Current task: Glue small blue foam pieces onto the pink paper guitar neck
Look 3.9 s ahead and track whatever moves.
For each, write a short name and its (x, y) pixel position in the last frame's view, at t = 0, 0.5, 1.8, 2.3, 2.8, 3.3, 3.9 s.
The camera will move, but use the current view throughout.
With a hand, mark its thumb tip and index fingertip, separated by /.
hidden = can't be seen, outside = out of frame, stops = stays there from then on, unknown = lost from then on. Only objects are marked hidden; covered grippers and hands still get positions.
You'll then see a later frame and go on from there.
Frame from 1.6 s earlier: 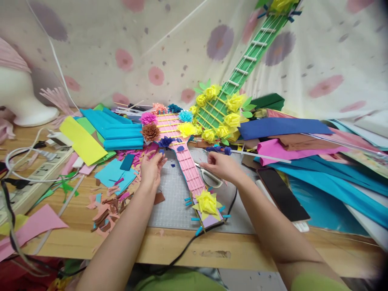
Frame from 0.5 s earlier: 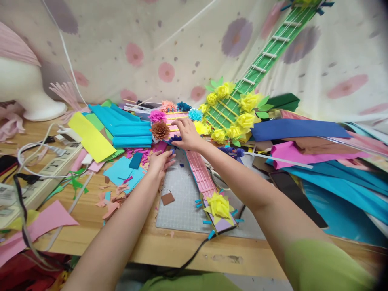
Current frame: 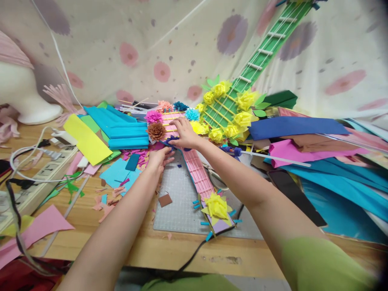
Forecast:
left hand: (171, 149)/(170, 147) (171, 147)/(170, 145) (161, 141)/(167, 140) (154, 139)/(156, 138) (140, 133)/(128, 122) (189, 152)/(191, 142) (187, 146)/(187, 137)
right hand: (170, 142)/(168, 126) (170, 142)/(169, 125) (169, 142)/(169, 126) (179, 138)/(181, 126) (218, 157)/(216, 158) (232, 163)/(245, 168) (230, 158)/(237, 156)

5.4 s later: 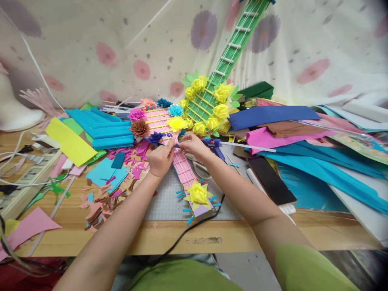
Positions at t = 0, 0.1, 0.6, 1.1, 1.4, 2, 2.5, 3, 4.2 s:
dark blue hot glue gun: (213, 143) (213, 143) (213, 143) (213, 143) (211, 144) (202, 146) (201, 146) (202, 145) (209, 142)
small blue foam petal: (175, 143) (173, 144) (173, 142) (171, 144) (171, 144) (172, 144) (172, 143) (172, 143) (154, 149)
left hand: (172, 149)/(173, 139) (169, 149)/(169, 135) (177, 147)/(169, 141) (169, 145)/(162, 142) (172, 146)/(163, 143) (173, 148)/(164, 142) (174, 147)/(164, 142) (176, 148)/(167, 142) (151, 150)/(144, 153)
right hand: (178, 144)/(183, 138) (178, 144)/(184, 137) (180, 145)/(184, 140) (216, 158)/(224, 157) (207, 150)/(210, 150) (196, 153)/(198, 154) (195, 152)/(196, 153) (196, 152)/(198, 154) (204, 158)/(212, 158)

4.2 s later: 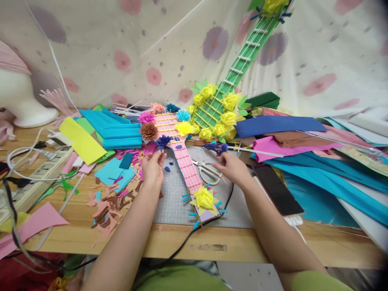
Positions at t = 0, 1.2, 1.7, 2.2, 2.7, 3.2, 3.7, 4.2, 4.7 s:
small blue foam petal: (178, 147) hidden hidden hidden hidden hidden hidden hidden (187, 152)
left hand: (160, 152)/(153, 154) (164, 146)/(159, 132) (162, 143)/(158, 129) (162, 143)/(158, 131) (163, 147)/(161, 132) (161, 145)/(162, 131) (145, 143)/(143, 136) (187, 159)/(182, 147) (189, 158)/(184, 150)
right hand: (210, 163)/(218, 163) (171, 149)/(174, 142) unknown

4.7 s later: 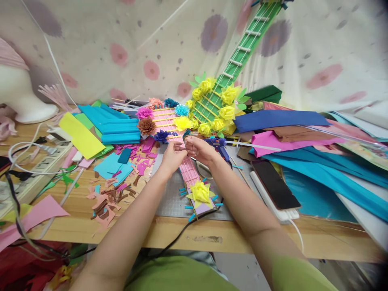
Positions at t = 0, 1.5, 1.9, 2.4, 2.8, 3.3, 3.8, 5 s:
dark blue hot glue gun: (218, 143) (217, 140) (194, 149) (193, 150) (193, 149) (211, 139) (212, 144) (215, 142)
small blue foam petal: (184, 146) (166, 153) (167, 153) (168, 153) (170, 152) (170, 152) (170, 152) (172, 141)
left hand: (186, 153)/(181, 145) (169, 151)/(158, 152) (170, 152)/(159, 153) (169, 152)/(159, 154) (171, 153)/(160, 153) (172, 153)/(162, 154) (168, 151)/(161, 153) (167, 146)/(157, 133)
right hand: (186, 140)/(191, 144) (209, 145)/(213, 147) (189, 156)/(187, 151) (187, 157)/(184, 152) (187, 157)/(185, 153) (202, 145)/(203, 144) (207, 149)/(212, 147) (175, 141)/(177, 140)

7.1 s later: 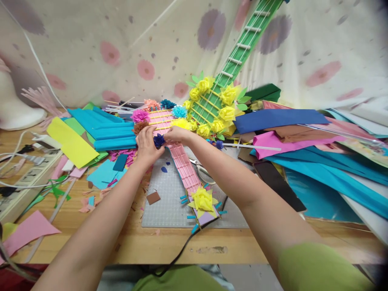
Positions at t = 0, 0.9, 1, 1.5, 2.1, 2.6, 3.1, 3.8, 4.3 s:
dark blue hot glue gun: (216, 145) (216, 145) (216, 145) (216, 145) (216, 145) (214, 147) (213, 148) (219, 140) (181, 155)
small blue foam petal: (164, 170) (164, 170) (164, 170) (164, 170) (163, 168) (161, 167) (160, 165) (158, 163) (155, 161)
left hand: (163, 146)/(157, 128) (161, 144)/(159, 127) (160, 145)/(159, 127) (125, 137)/(116, 128) (167, 170)/(164, 165) (159, 169)/(163, 167) (157, 161)/(155, 161) (161, 162)/(153, 159) (155, 162)/(142, 159)

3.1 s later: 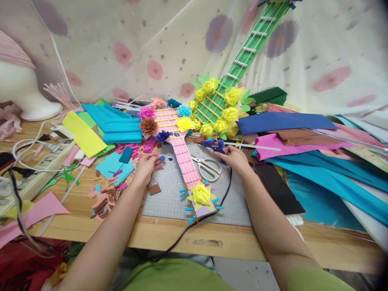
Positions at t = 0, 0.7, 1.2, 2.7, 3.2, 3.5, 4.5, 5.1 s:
dark blue hot glue gun: (215, 145) (220, 138) (183, 150) (180, 152) (205, 138) (215, 145) stops
small blue foam petal: (162, 159) (161, 157) (158, 155) (160, 155) (159, 155) (157, 154) (138, 143) (149, 133)
left hand: (160, 155)/(158, 155) (163, 156)/(157, 153) (159, 156)/(147, 152) (159, 157)/(150, 153) (160, 157)/(149, 152) (156, 156)/(145, 152) (137, 144)/(127, 138) (149, 136)/(140, 123)
right hand: (214, 152)/(227, 156) (212, 146)/(214, 145) (180, 157)/(182, 156) (179, 159)/(181, 155) (198, 144)/(200, 142) (210, 149)/(212, 148) (157, 146)/(156, 131) (161, 138)/(160, 139)

